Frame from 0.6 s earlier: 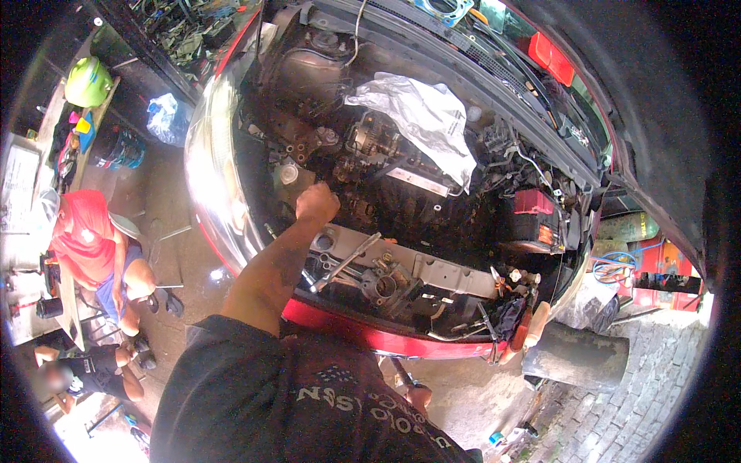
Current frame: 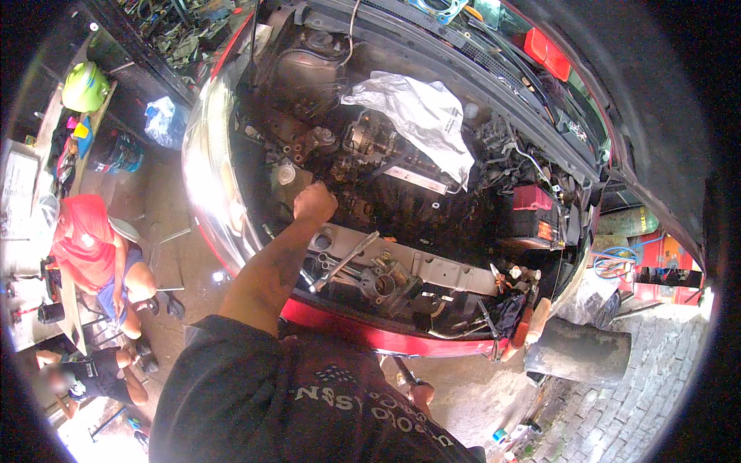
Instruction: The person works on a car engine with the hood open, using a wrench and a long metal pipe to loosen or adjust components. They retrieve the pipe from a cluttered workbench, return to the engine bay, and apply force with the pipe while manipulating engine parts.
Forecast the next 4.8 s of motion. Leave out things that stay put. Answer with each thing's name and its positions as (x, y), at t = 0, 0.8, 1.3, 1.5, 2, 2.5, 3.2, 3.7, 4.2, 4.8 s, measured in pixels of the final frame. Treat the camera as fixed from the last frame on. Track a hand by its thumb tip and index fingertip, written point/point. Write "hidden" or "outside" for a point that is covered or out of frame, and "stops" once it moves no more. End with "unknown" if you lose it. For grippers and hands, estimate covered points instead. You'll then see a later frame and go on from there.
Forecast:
long dark metal pipe: (406, 373) (407, 374) (402, 377) (400, 379) (400, 381) (416, 404) outside outside (434, 377) (435, 360)
left hand: (331, 197)/(318, 195) (331, 197)/(319, 196) (325, 200)/(319, 196) (318, 196)/(313, 194) (329, 187)/(322, 181) (329, 183)/(327, 180) (417, 404)/(448, 378) outside (398, 305)/(381, 289) (382, 270)/(369, 257)
right hand: (410, 382)/(414, 386) (410, 384)/(413, 388) (409, 388)/(408, 392) (404, 390)/(405, 392) (405, 387)/(403, 388) (433, 431)/(427, 432) outside (385, 450)/(389, 452) (382, 315)/(393, 316) (372, 290)/(383, 289)

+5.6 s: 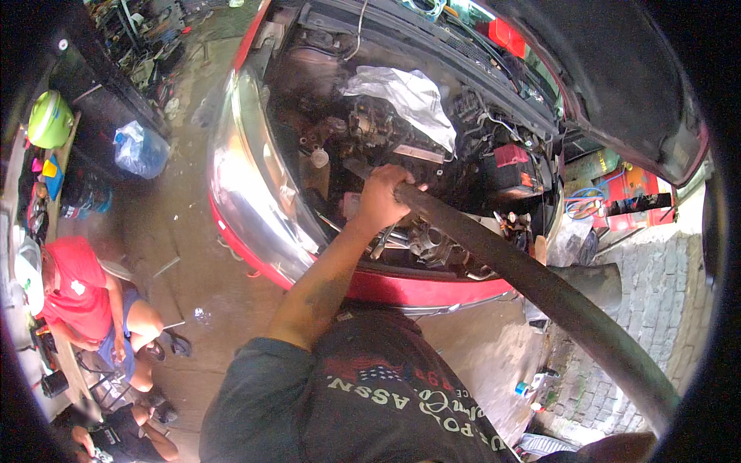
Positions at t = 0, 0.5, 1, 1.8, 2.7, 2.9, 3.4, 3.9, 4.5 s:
long dark metal pipe: (509, 263) (564, 198) (598, 2) outside (192, 119) (189, 120) (178, 118) (177, 127) (190, 168)
left hand: (425, 191)/(410, 184) (399, 168)/(392, 159) (413, 135)/(384, 116) outside (85, 39)/(73, 43) unknown
right hand: (413, 229)/(419, 223) (512, 156)/(513, 127) unknown

